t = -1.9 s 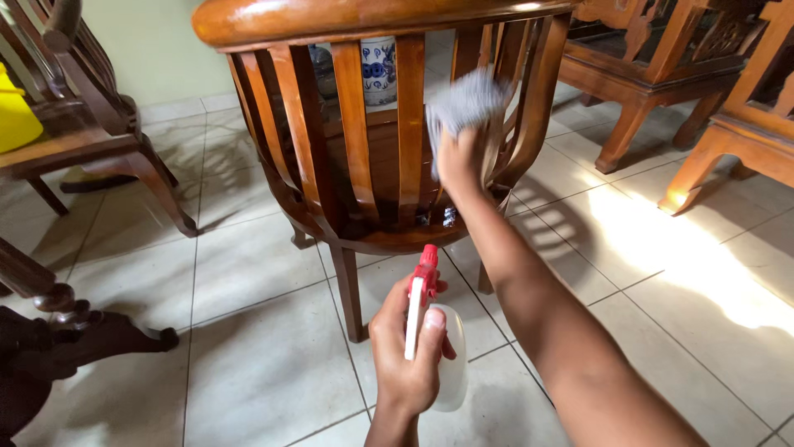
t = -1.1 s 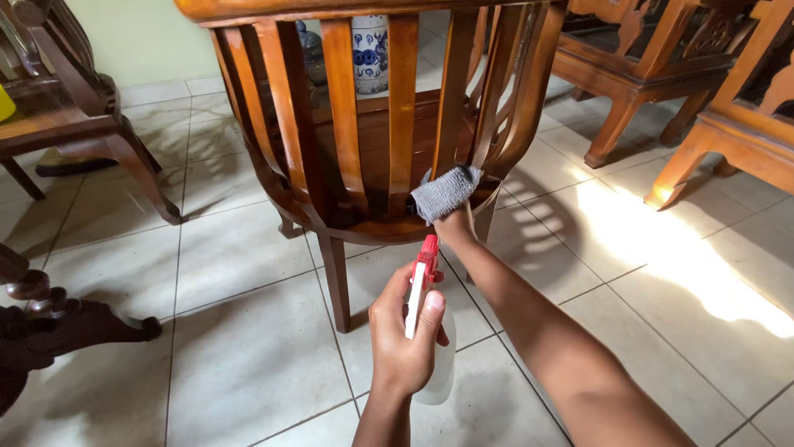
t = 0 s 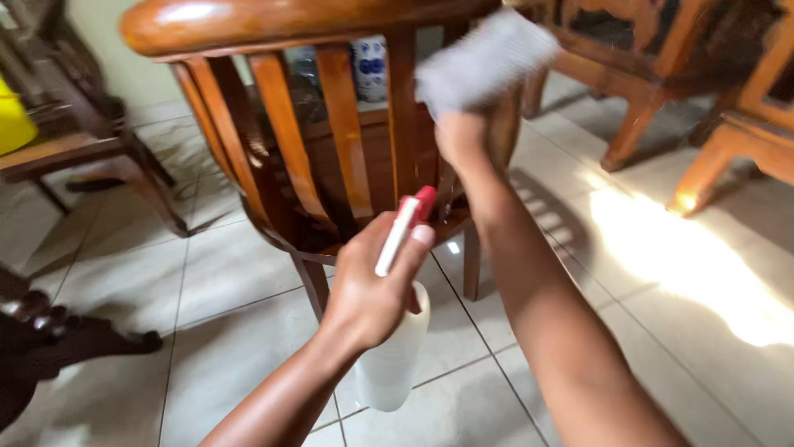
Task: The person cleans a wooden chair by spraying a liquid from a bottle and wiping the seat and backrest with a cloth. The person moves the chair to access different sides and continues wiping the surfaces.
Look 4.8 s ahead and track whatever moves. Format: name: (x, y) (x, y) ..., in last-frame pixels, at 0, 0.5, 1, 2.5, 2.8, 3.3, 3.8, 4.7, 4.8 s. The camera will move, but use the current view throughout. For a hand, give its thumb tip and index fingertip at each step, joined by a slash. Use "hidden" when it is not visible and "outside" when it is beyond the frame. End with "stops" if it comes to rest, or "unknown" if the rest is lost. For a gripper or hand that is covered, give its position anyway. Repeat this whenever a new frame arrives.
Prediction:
translucent spray bottle with red nozzle: (396, 317) (382, 311) (383, 290) (369, 293) (385, 296) (535, 261) (507, 277) (514, 259) (513, 263)
gray cleaning cloth: (484, 65) (461, 168) (465, 196) (492, 201) (515, 182) (464, 93) (441, 172) (534, 54) (477, 27)
left hand: (430, 227)/(422, 247) (397, 230)/(412, 235) (403, 210)/(411, 206) (380, 213)/(412, 203) (403, 210)/(423, 203) (521, 204)/(505, 200) (494, 231)/(480, 221) (516, 198)/(504, 201) (515, 202)/(503, 203)
right hand: (469, 106)/(474, 87) (457, 162)/(457, 147) (451, 181)/(456, 169) (467, 197)/(467, 185) (546, 166)/(527, 155) (462, 123)/(469, 100) (453, 167)/(444, 150) (509, 82)/(507, 71) (474, 74)/(477, 75)

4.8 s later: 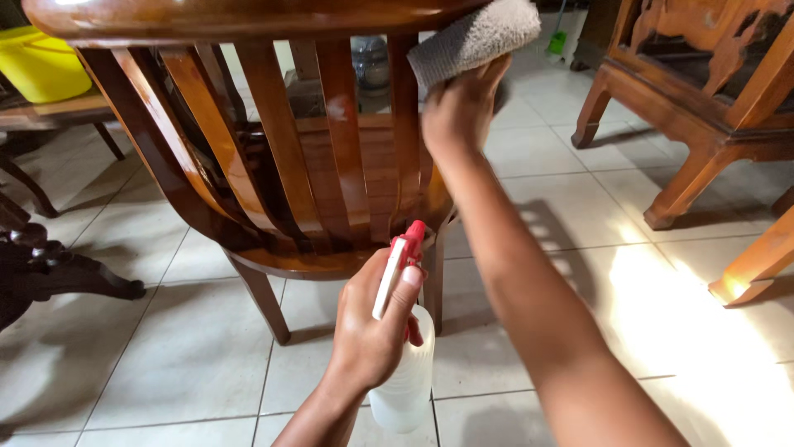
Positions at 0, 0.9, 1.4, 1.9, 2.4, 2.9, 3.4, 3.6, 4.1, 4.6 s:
translucent spray bottle with red nozzle: (404, 344) (416, 349) (413, 364) (376, 402) (251, 377) hidden hidden hidden hidden hidden
gray cleaning cloth: (474, 42) (460, 141) (488, 172) (474, 206) (398, 278) outside hidden outside outside outside
left hand: (418, 270)/(422, 263) (410, 285)/(419, 273) (418, 290)/(423, 296) (374, 313)/(385, 318) (211, 272)/(239, 272) unknown
right hand: (467, 95)/(470, 96) (452, 155)/(478, 123) (440, 201)/(419, 171) (451, 246)/(441, 226) (408, 311)/(398, 280) outside unknown

